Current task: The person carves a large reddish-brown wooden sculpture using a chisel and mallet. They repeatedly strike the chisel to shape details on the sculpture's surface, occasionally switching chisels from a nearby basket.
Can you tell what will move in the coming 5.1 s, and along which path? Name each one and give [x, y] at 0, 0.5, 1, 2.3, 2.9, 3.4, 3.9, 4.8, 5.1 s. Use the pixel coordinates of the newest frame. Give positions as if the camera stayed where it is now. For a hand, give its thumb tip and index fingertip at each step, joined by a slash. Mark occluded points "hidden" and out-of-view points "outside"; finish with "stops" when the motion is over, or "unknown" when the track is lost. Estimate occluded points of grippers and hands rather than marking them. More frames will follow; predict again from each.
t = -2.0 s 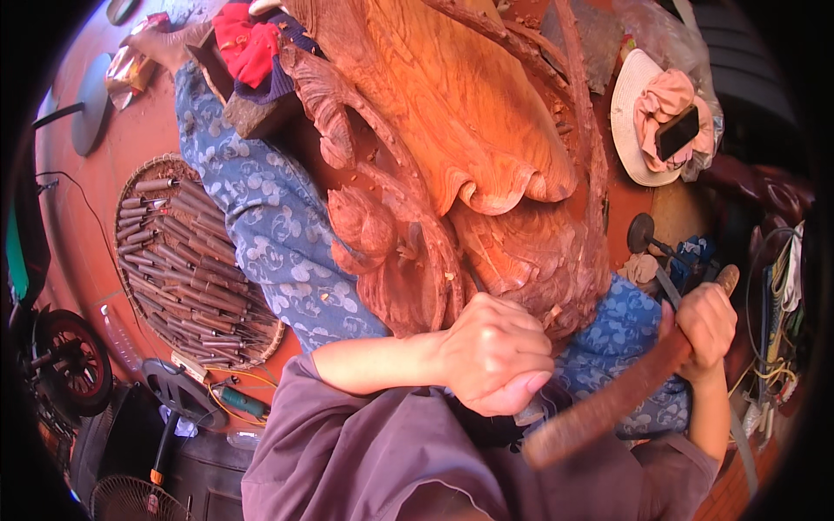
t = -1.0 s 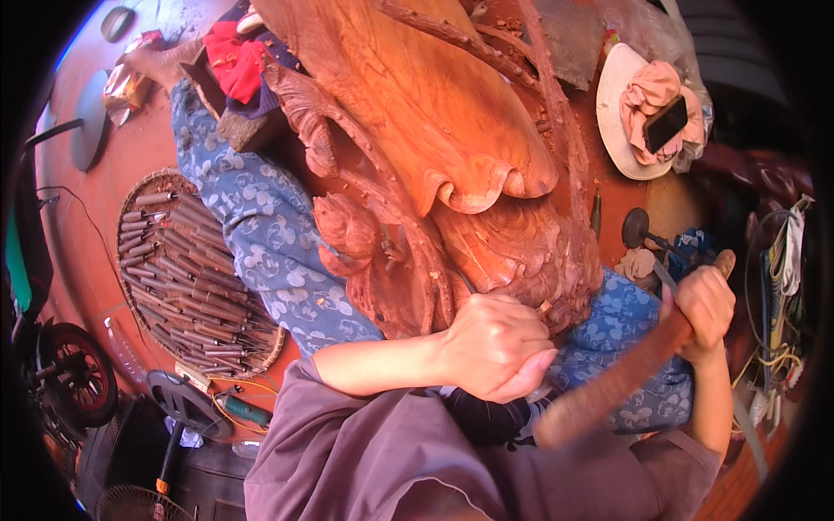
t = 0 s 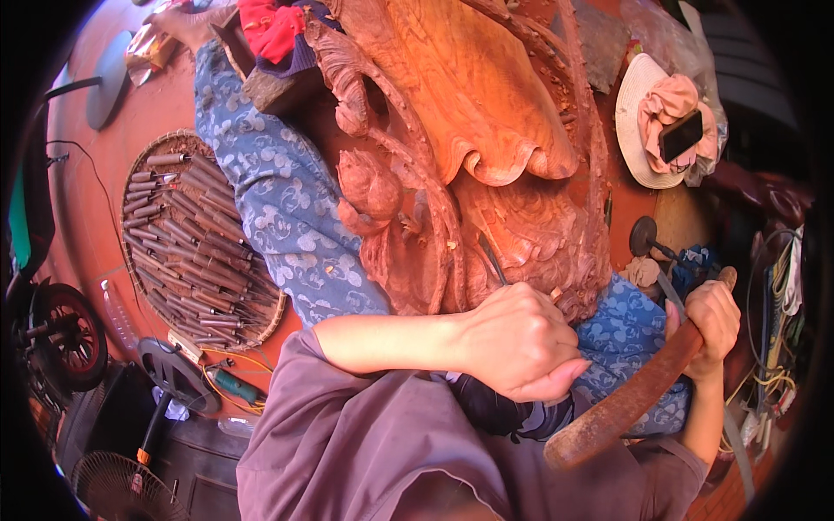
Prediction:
long wooden mallet: [648, 386] [644, 403] [638, 394] [644, 383] [637, 385] [640, 402] [640, 405] [624, 355] [629, 352]
wood-handled metal chisel: [502, 279] [496, 274] [489, 268] [485, 278] [484, 277] [481, 269] [505, 393] hidden hidden
left hand: [566, 369]/[546, 361] [564, 362]/[533, 357] [554, 351]/[524, 347] [545, 371]/[530, 366] [535, 376]/[514, 370] [525, 376]/[511, 364] [519, 363]/[509, 356] [528, 350]/[518, 346] [533, 332]/[513, 334]
right hand: [671, 303]/[690, 308] [664, 314]/[683, 324] [669, 310]/[683, 324] [671, 301]/[687, 315] [659, 310]/[677, 326] [654, 314]/[673, 332] [662, 306]/[675, 323] [673, 286]/[681, 300] [672, 290]/[683, 303]

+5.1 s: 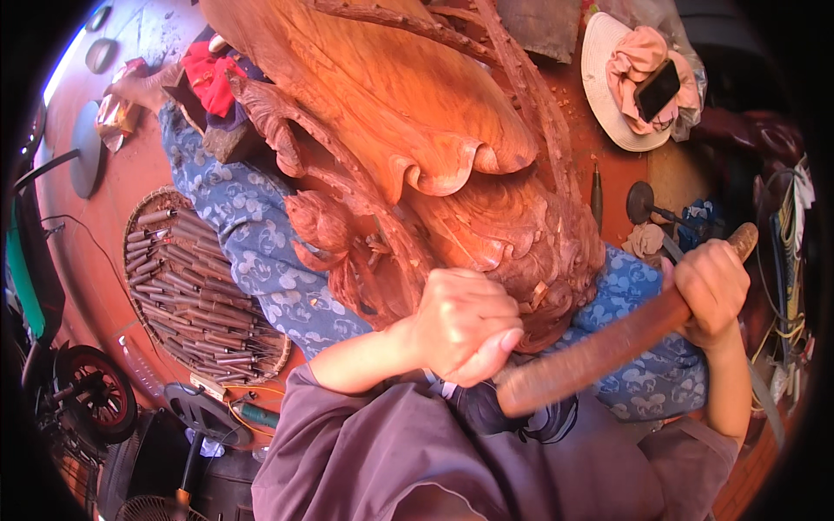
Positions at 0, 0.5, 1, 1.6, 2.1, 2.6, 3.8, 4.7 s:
long wooden mallet: [628, 339] [645, 376] [653, 383] [636, 358] [622, 337] [620, 328] [630, 362] [620, 360]
wood-handled metal chisel: hidden [467, 285] [457, 273] [505, 393] [495, 381] [479, 377] [456, 286] [486, 398]
left hand: [515, 336]/[496, 339] [541, 378]/[522, 369] [531, 364]/[517, 358] [511, 358]/[497, 358] [501, 352]/[491, 350] [494, 348]/[477, 349] [519, 372]/[501, 373] [497, 365]/[482, 365]
right hand: [668, 263]/[682, 278] [665, 276]/[684, 294] [661, 274]/[681, 295] [662, 271]/[681, 289] [657, 266]/[675, 274] [649, 273]/[667, 274] [658, 279]/[678, 285] [647, 274]/[665, 280]

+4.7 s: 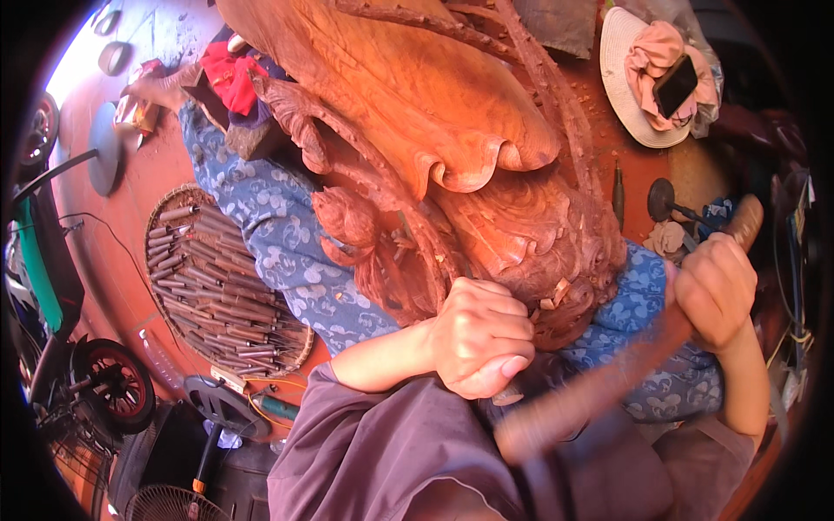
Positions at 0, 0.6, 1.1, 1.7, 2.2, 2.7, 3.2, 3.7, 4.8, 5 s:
long wooden mallet: [639, 358] [651, 366] [651, 355] [654, 376] [652, 385] [643, 360] [621, 344] [623, 345] [638, 363] [637, 360]
wood-handled metal chisel: [507, 393] [506, 385] [518, 369] [496, 394] [498, 382] [493, 391] [485, 376] [490, 375] [478, 279] [502, 391]
left hand: [518, 360]/[504, 361] [516, 355]/[506, 350] [525, 339]/[512, 335] [507, 360]/[490, 360] [509, 350]/[495, 351] [505, 358]/[491, 360] [495, 349]/[482, 350] [502, 345]/[489, 348] [530, 367]/[520, 360] [515, 359]/[503, 354]
right hand: [666, 272]/[684, 279] [673, 273]/[685, 281] [676, 268]/[689, 275] [665, 290]/[679, 292] [665, 303]/[675, 293] [667, 296]/[677, 284] [668, 309]/[675, 289] [668, 300]/[677, 283] [666, 298]/[676, 287] [663, 299]/[673, 291]

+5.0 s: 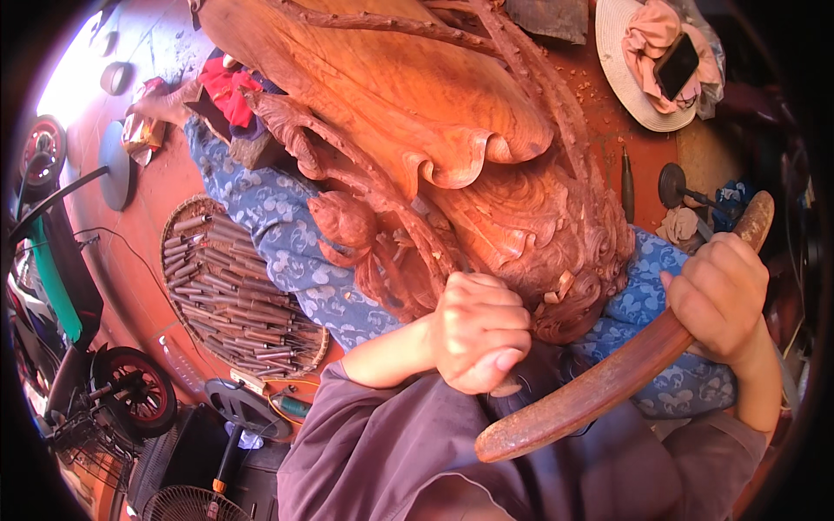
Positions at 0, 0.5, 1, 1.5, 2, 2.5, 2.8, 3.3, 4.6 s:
long wooden mallet: [644, 357] [634, 348] [722, 343] [699, 296] [693, 318] [732, 226] [693, 218] [686, 181] [652, 169]
wood-handled metal chisel: [503, 388] [501, 379] [522, 319] [486, 275] [476, 265] [533, 352] [452, 389] [262, 339] hidden
left hand: [516, 356]/[505, 351] [514, 344]/[500, 340] [585, 436]/[556, 407] [569, 360]/[540, 354] [561, 333]/[537, 332] [631, 408]/[614, 378] [566, 416]/[572, 386] [265, 336]/[262, 342] [268, 320]/[275, 326]
right hand: [671, 291]/[680, 283] [676, 276]/[692, 275] [715, 248]/[743, 246] [679, 249]/[704, 231] [671, 234]/[693, 239] [684, 247]/[699, 198] [654, 227]/[660, 204] [638, 188]/[647, 170] [632, 175]/[643, 159]

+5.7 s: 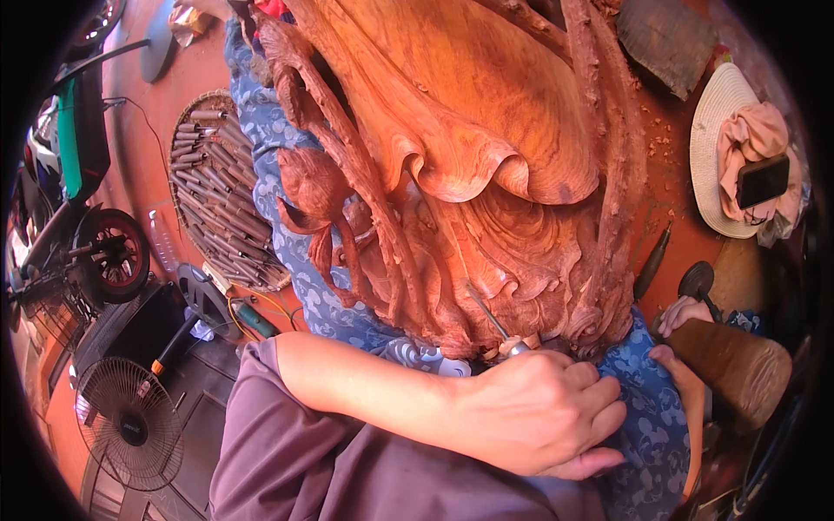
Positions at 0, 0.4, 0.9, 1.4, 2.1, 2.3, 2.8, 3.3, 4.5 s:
long wooden mallet: [725, 361] [689, 374] [641, 425] [630, 420] [650, 429] [648, 411] [647, 389] [651, 399] [696, 337]
thin wood-handled metal chisel: [515, 346] [494, 317] [478, 296] [476, 301] [474, 285] [478, 293] [472, 278] [478, 276] hidden
left hand: [610, 458]/[580, 424] [597, 418]/[554, 401] [578, 386]/[552, 375] [567, 400]/[544, 385] [573, 366]/[537, 363] [579, 377]/[544, 372] [579, 345]/[540, 353] [582, 350]/[538, 351] [396, 371]/[383, 350]
right hand: [638, 361]/[675, 327] [625, 359]/[657, 338] [624, 359]/[656, 349] [628, 358]/[656, 350] [641, 345]/[660, 351] [642, 346]/[661, 349] [653, 335]/[669, 342] [652, 339]/[667, 354] [650, 304]/[666, 295]

